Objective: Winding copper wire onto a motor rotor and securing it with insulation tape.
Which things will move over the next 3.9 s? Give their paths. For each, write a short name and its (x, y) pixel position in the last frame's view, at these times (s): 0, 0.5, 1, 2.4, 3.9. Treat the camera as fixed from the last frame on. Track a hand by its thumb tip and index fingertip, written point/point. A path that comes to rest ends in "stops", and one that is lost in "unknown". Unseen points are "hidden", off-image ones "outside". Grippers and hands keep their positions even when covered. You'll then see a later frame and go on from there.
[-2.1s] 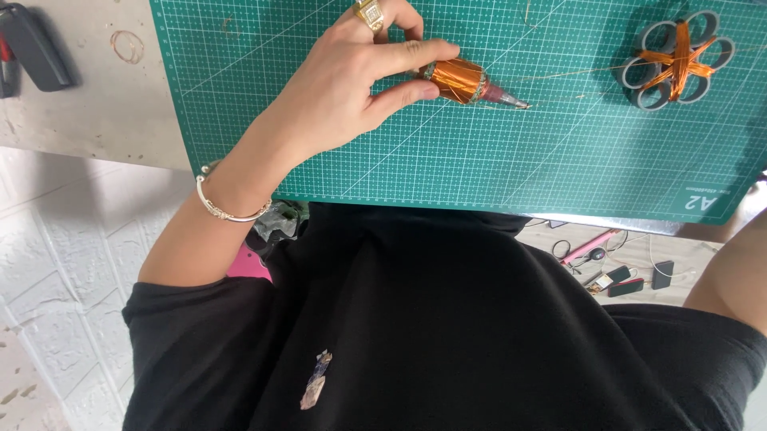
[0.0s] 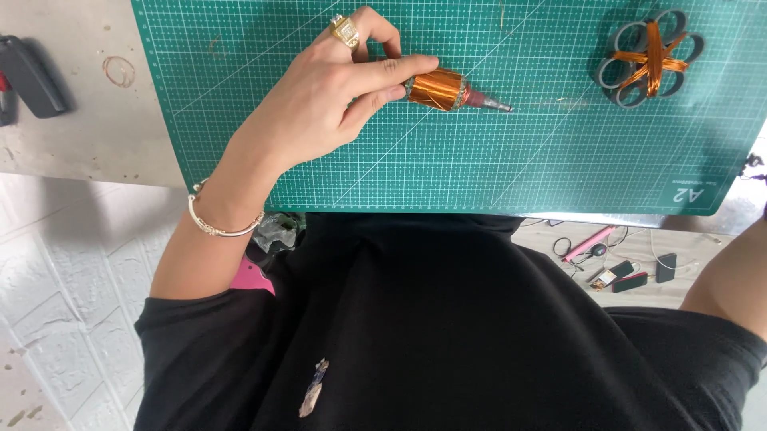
copper-wound motor rotor: (436, 89) (433, 86) (442, 62) (455, 63) (437, 76)
thin copper wire strand: hidden (440, 175) (475, 170) (457, 175) (483, 199)
left hand: (399, 86)/(433, 61) (406, 91)/(427, 57) (440, 95)/(430, 90) (500, 62)/(493, 48) (423, 90)/(429, 69)

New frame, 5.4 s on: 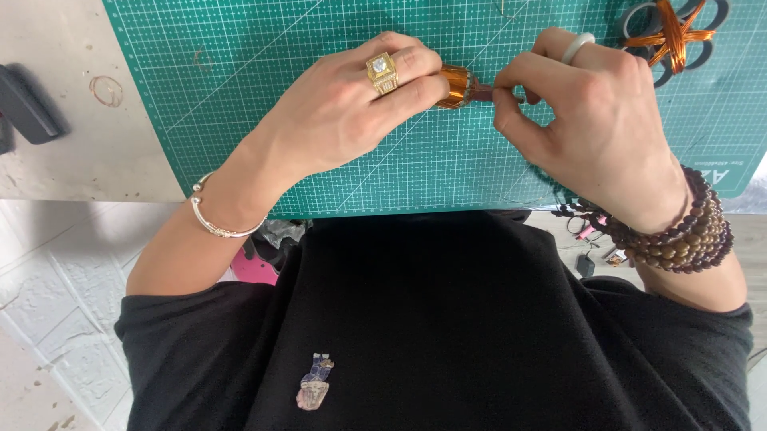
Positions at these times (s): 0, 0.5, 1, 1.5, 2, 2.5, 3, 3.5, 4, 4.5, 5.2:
thin copper wire strand: hidden hidden (450, 217) (442, 217) (428, 213) (453, 216) (440, 215) (435, 215) (429, 216) (424, 216) (421, 216)
left hand: (425, 85)/(431, 88) (424, 87)/(430, 90) (433, 106)/(416, 102) (428, 98)/(422, 81) (425, 103)/(417, 87) (423, 108)/(430, 55) (418, 113)/(424, 64) stops
right hand: (499, 84)/(501, 81) (478, 75)/(491, 83) (490, 82)/(495, 83) (495, 94)/(497, 98) (481, 89)/(484, 93) (499, 87)/(499, 94) (486, 92)/(491, 97) (486, 86)/(494, 94) (488, 91)/(496, 99) (488, 94)/(496, 98) (470, 95)/(481, 103)

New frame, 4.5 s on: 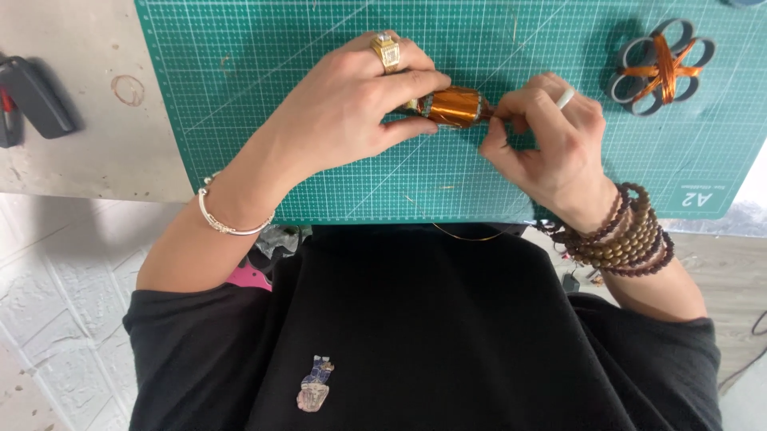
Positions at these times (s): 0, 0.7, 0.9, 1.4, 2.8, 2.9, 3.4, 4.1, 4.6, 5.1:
copper-wound motor rotor: (454, 107) (456, 107) (456, 106) (460, 118) (457, 113) (459, 112) (457, 94) (458, 92) (456, 101) (457, 104)
thin copper wire strand: (434, 224) (432, 224) (433, 225) (475, 231) hidden hidden hidden hidden hidden hidden
left hand: (432, 130)/(445, 82) (434, 128)/(444, 82) (434, 129)/(444, 84) (480, 148)/(481, 88) (424, 129)/(451, 102) (430, 114)/(459, 96) (429, 104)/(462, 65) (427, 100)/(459, 64) (427, 108)/(463, 81) (446, 135)/(461, 91)
right hand: (498, 112)/(506, 117) (483, 112)/(493, 120) (495, 109)/(505, 116) (531, 122)/(534, 126) (510, 139)/(530, 86) (506, 130)/(513, 107) (525, 115)/(533, 116) (530, 95)/(541, 107) (531, 96)/(537, 105) (523, 94)/(537, 104)

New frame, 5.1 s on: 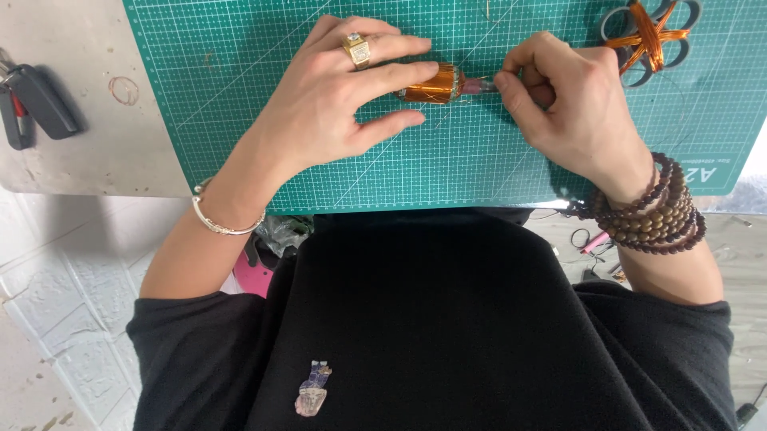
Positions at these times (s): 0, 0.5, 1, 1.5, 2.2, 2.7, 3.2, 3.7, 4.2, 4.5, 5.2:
thin copper wire strand: hidden (529, 94) (521, 85) (506, 83) (524, 103) (522, 104) (505, 99) (484, 105) (462, 100) (473, 104) (473, 103)
left hand: (422, 116)/(432, 70) (429, 107)/(434, 76) (435, 113)/(428, 80) (434, 52)/(429, 71) (421, 107)/(421, 77) (423, 107)/(422, 72) (420, 109)/(422, 75) (420, 109)/(422, 78) (423, 109)/(421, 77) (420, 105)/(420, 75) (416, 106)/(417, 75)
right hand: (500, 71)/(514, 81) (550, 92)/(548, 95) (531, 75)/(539, 84) (510, 76)/(516, 85) (535, 99)/(545, 108) (529, 105)/(538, 111) (516, 104)/(511, 86) (488, 105)/(494, 109) (466, 101)/(472, 102) (477, 93)/(487, 106) (474, 89)/(485, 94)

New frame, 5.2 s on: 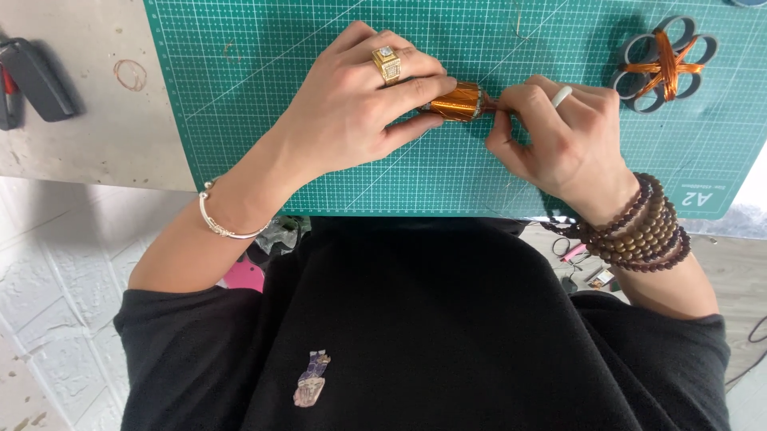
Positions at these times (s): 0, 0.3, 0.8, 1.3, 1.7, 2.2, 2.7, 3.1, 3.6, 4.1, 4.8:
thin copper wire strand: (500, 115) (497, 133) (491, 135) (487, 131) (498, 129) (508, 132) (512, 132) (495, 131) (492, 105) (550, 119) (464, 197)
left hand: (443, 114)/(450, 83) (447, 110)/(449, 83) (445, 112)/(449, 82) (448, 108)/(451, 81) (448, 110)/(448, 79) (444, 113)/(449, 78) (443, 112)/(450, 78) (441, 112)/(448, 78) (445, 111)/(451, 78) (485, 134)/(488, 89) (460, 191)/(452, 193)
right hand: (502, 101)/(513, 106) (497, 97)/(503, 105) (490, 105)/(495, 114) (485, 97)/(492, 109) (491, 101)/(498, 103) (501, 99)/(508, 104) (508, 98)/(519, 103) (489, 99)/(497, 103) (496, 100)/(508, 100) (558, 115)/(564, 122) (466, 201)/(471, 197)

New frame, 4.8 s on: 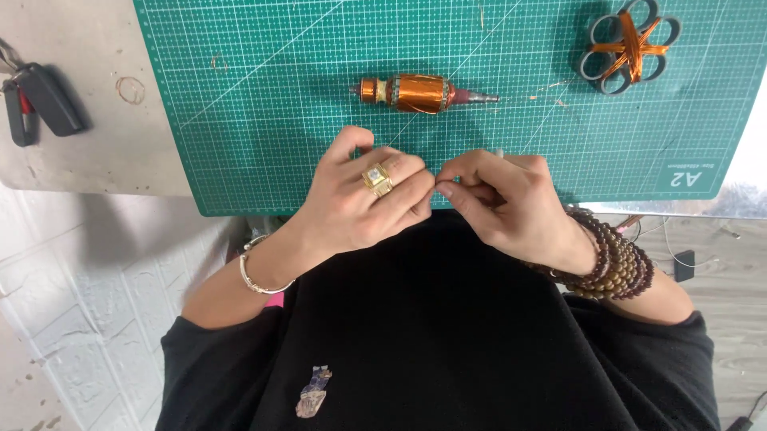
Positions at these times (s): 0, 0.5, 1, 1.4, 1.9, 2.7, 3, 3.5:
thin copper wire strand: (436, 182) (466, 160) (445, 201) (426, 196) (466, 185) (464, 198) (463, 202) (494, 175)
left hand: (430, 175)/(424, 179) (372, 170)/(383, 164) (444, 208)/(444, 201) (386, 194)/(390, 184) (458, 203)/(471, 194) (454, 203)/(454, 194) (455, 196)/(444, 207) (281, 142)/(293, 142)
right hand: (441, 187)/(444, 183) (494, 155)/(494, 152) (445, 202)/(445, 200) (470, 188)/(468, 191) (472, 182)/(472, 178) (468, 200)/(466, 200) (464, 203)/(465, 211) (524, 179)/(537, 195)

